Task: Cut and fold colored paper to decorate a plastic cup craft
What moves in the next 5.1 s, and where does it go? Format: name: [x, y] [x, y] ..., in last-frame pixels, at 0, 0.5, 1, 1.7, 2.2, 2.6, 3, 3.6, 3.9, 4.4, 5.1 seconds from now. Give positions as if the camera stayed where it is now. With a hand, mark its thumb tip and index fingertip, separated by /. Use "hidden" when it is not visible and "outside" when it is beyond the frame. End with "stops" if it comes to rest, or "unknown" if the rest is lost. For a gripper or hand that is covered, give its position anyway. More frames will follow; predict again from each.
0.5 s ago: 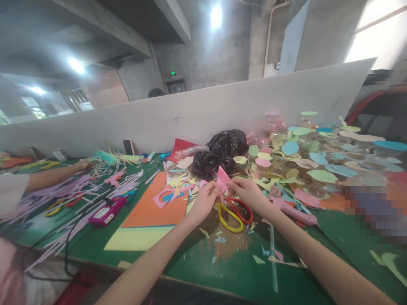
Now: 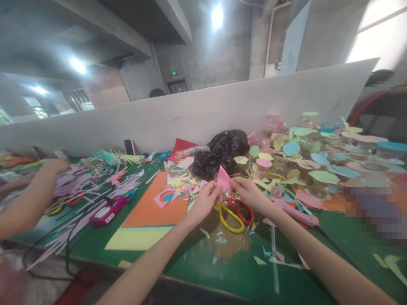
folded pink paper: [223, 180] [222, 178] [226, 183] [221, 199] [217, 197] [218, 197] [218, 194] [219, 185] [207, 172] [208, 160] [200, 163]
scissors with yellow and red handles: [232, 213] [232, 213] [232, 213] [232, 213] [232, 213] [232, 213] [232, 213] [232, 213] [232, 213] [221, 205] [221, 208]
left hand: [222, 186]/[222, 195] [222, 186]/[221, 195] [227, 190]/[221, 198] [220, 183]/[218, 193] [214, 180]/[212, 190] [213, 181]/[215, 189] [215, 183]/[214, 192] [222, 191]/[218, 194] [205, 178]/[204, 182] [209, 169]/[208, 168] [197, 168]/[198, 169]
right hand: [228, 181]/[232, 194] [225, 182]/[230, 195] [231, 180]/[231, 187] [223, 190]/[228, 197] [223, 190]/[229, 199] [223, 192]/[229, 200] [224, 190]/[227, 198] [226, 185]/[226, 194] [226, 203]/[232, 199] [231, 203]/[234, 200] [231, 208]/[234, 206]

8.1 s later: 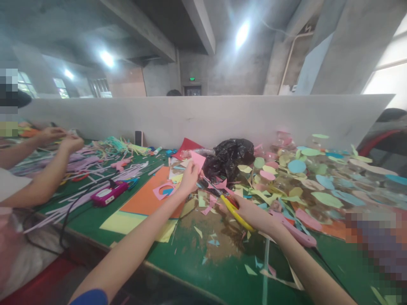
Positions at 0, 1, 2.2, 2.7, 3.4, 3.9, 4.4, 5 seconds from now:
folded pink paper: [198, 161] [200, 161] [211, 167] [214, 170] [214, 170] [214, 169] [209, 164] [210, 166]
scissors with yellow and red handles: [226, 199] [233, 190] stops
left hand: [199, 165]/[197, 170] [200, 166]/[197, 170] [209, 173]/[205, 177] [211, 175]/[207, 181] [212, 176]/[210, 180] [211, 175]/[208, 180] [208, 170]/[206, 177] [209, 172]/[208, 177]
right hand: [220, 208]/[229, 209] [235, 198]/[243, 192] stops

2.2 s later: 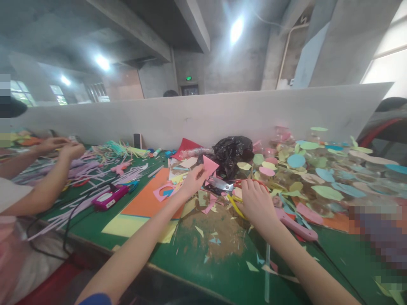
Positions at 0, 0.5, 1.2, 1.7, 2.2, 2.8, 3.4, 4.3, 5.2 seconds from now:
scissors with yellow and red handles: [233, 190] [233, 190] [233, 189] [233, 189] [234, 188] [234, 188] [234, 189] [232, 190] [241, 181]
left hand: [208, 172]/[204, 177] [210, 174]/[206, 180] [211, 175]/[209, 179] [210, 175]/[207, 180] [206, 170]/[205, 176] [207, 171]/[207, 176] [214, 177]/[212, 181] [212, 179]/[208, 183] [210, 175]/[207, 179]

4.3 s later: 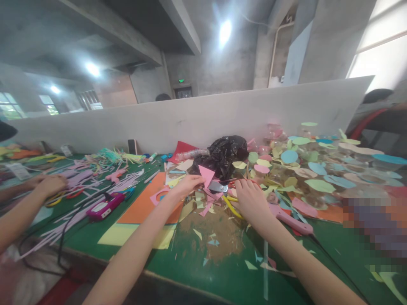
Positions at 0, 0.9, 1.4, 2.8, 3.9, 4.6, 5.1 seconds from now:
folded pink paper: [207, 175] [206, 172] [201, 167] [207, 162] [206, 163] [206, 165] [208, 167]
scissors with yellow and red handles: [228, 191] [236, 181] [232, 187] [228, 190] stops
left hand: [207, 181]/[204, 185] [206, 177]/[203, 181] [202, 172]/[199, 177] [211, 172]/[208, 171] [213, 174]/[211, 174] [211, 173]/[210, 176] [213, 176]/[213, 178]
right hand: [232, 199]/[237, 190] [230, 188]/[239, 190] [224, 193]/[234, 196] [218, 194]/[225, 203] stops

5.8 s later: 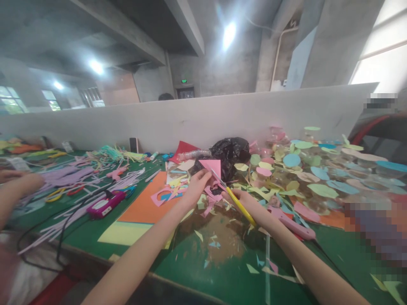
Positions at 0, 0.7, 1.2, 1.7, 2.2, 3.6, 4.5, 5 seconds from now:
folded pink paper: [212, 168] [215, 171] [214, 171] [215, 173] [212, 174] [215, 181] [219, 177] [224, 178]
scissors with yellow and red handles: [231, 193] [231, 194] [231, 193] [231, 194] [232, 192] [234, 190] [236, 196] [237, 208]
right hand: [220, 196]/[226, 203] [221, 199]/[227, 203] [219, 197]/[226, 206] [220, 197]/[228, 204] [222, 196]/[234, 206] [233, 195]/[237, 204] [238, 201]/[242, 206] [230, 192]/[235, 178]

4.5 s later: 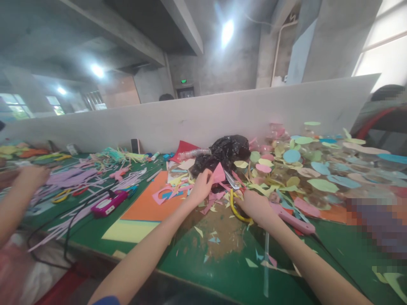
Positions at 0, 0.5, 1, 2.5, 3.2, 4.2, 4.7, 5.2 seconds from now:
folded pink paper: [218, 175] [224, 176] [226, 178] [233, 183] [228, 184] [226, 197] [214, 196] [211, 192]
scissors with yellow and red handles: [237, 194] [239, 204] stops
left hand: [214, 176]/[214, 180] [216, 177]/[216, 182] [221, 180]/[220, 188] [220, 183]/[217, 188] [215, 178]/[215, 184] unknown
right hand: [237, 198]/[242, 203] [230, 189]/[234, 175] [223, 192]/[226, 175] [236, 181]/[233, 184] [230, 183]/[230, 194] [224, 198]/[225, 202] [219, 199]/[221, 206] [221, 196]/[221, 202]

